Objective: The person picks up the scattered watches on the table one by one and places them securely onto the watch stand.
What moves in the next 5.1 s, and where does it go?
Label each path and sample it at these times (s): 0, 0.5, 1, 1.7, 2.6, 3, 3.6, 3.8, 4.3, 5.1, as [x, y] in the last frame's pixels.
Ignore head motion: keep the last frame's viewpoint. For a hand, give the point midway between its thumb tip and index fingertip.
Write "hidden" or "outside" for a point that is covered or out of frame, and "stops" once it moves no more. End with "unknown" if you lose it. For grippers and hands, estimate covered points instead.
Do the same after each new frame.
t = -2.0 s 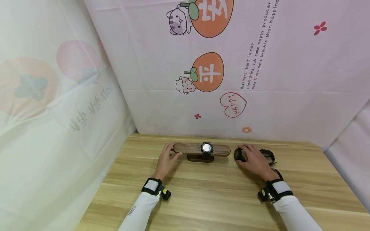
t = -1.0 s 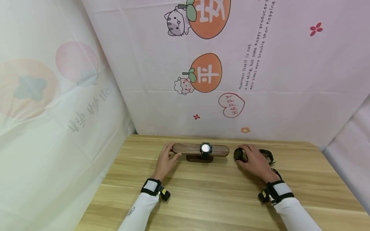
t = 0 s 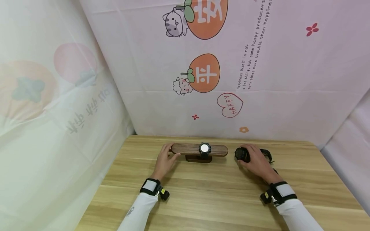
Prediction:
chunky black digital watch: [242, 154] [242, 154] [242, 154] [241, 153] [236, 152] [234, 152] [233, 151] [232, 152] [230, 152] [229, 151]
right hand: [244, 154] [245, 154] [244, 154] [243, 153] [238, 152] [237, 151] [235, 151] [234, 152] stops

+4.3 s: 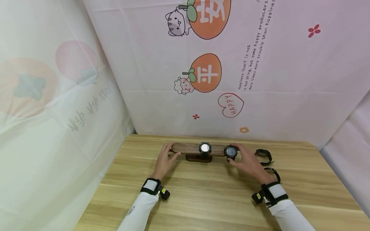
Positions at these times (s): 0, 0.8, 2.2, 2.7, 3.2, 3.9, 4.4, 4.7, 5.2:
chunky black digital watch: [231, 152] [229, 151] [225, 150] [224, 149] [223, 150] [223, 150] [221, 149] stops
right hand: [233, 152] [232, 151] [227, 149] [226, 149] [226, 149] [226, 149] [224, 149] stops

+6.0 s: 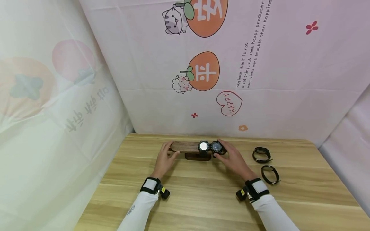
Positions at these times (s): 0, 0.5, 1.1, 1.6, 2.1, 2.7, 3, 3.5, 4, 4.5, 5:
slim black round-faced watch: [270, 175] [270, 175] [270, 175] [270, 175] [270, 175] [270, 175] [270, 175] [269, 174] [268, 174] [266, 175] [263, 175]
left hand: [180, 146] [180, 146] [177, 149] [178, 151] [184, 156] [191, 164] [194, 165] [195, 166] [196, 167] [197, 168] [199, 169]
right hand: [220, 147] [220, 147] [226, 147] [234, 152] [248, 159] [268, 164] [274, 166] [275, 169] [275, 170] [273, 170] [271, 170]

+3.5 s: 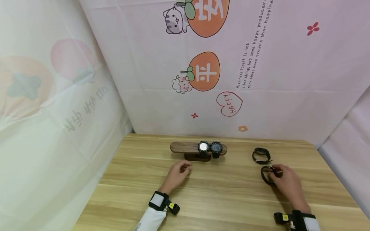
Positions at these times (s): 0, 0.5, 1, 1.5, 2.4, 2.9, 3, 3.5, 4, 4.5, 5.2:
slim black round-faced watch: [269, 175] [268, 175] [266, 176] [263, 176] [251, 175] [245, 175] [243, 175] [232, 175] [224, 176] [221, 175] [220, 174]
left hand: [194, 167] [196, 167] [196, 168] [199, 169] [207, 170] [212, 171] [213, 171] [215, 170] [217, 169] stops
right hand: [275, 170] [275, 171] [273, 171] [271, 171] [258, 169] [251, 170] [249, 169] [237, 169] [230, 169] [226, 167] [225, 166]

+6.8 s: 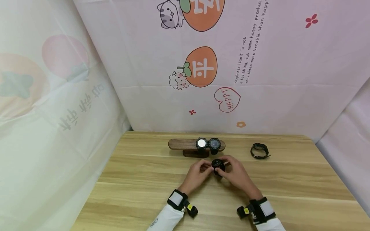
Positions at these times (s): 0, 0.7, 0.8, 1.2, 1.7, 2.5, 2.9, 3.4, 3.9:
right hand: [220, 164] [220, 164] [220, 164] [219, 163] [219, 164] [219, 166] [218, 166] [228, 153] [227, 147]

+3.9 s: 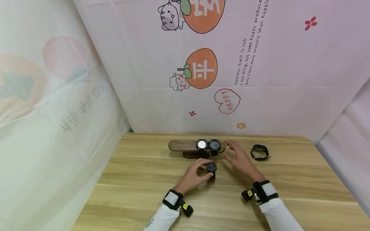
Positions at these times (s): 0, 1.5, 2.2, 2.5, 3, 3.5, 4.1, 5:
slim black round-faced watch: [212, 168] [203, 165] [196, 161] [193, 160] [187, 157] [181, 157] [178, 157] [174, 154]
left hand: [216, 168] [208, 163] [201, 160] [197, 159] [192, 157] [186, 156] [183, 156] [178, 153]

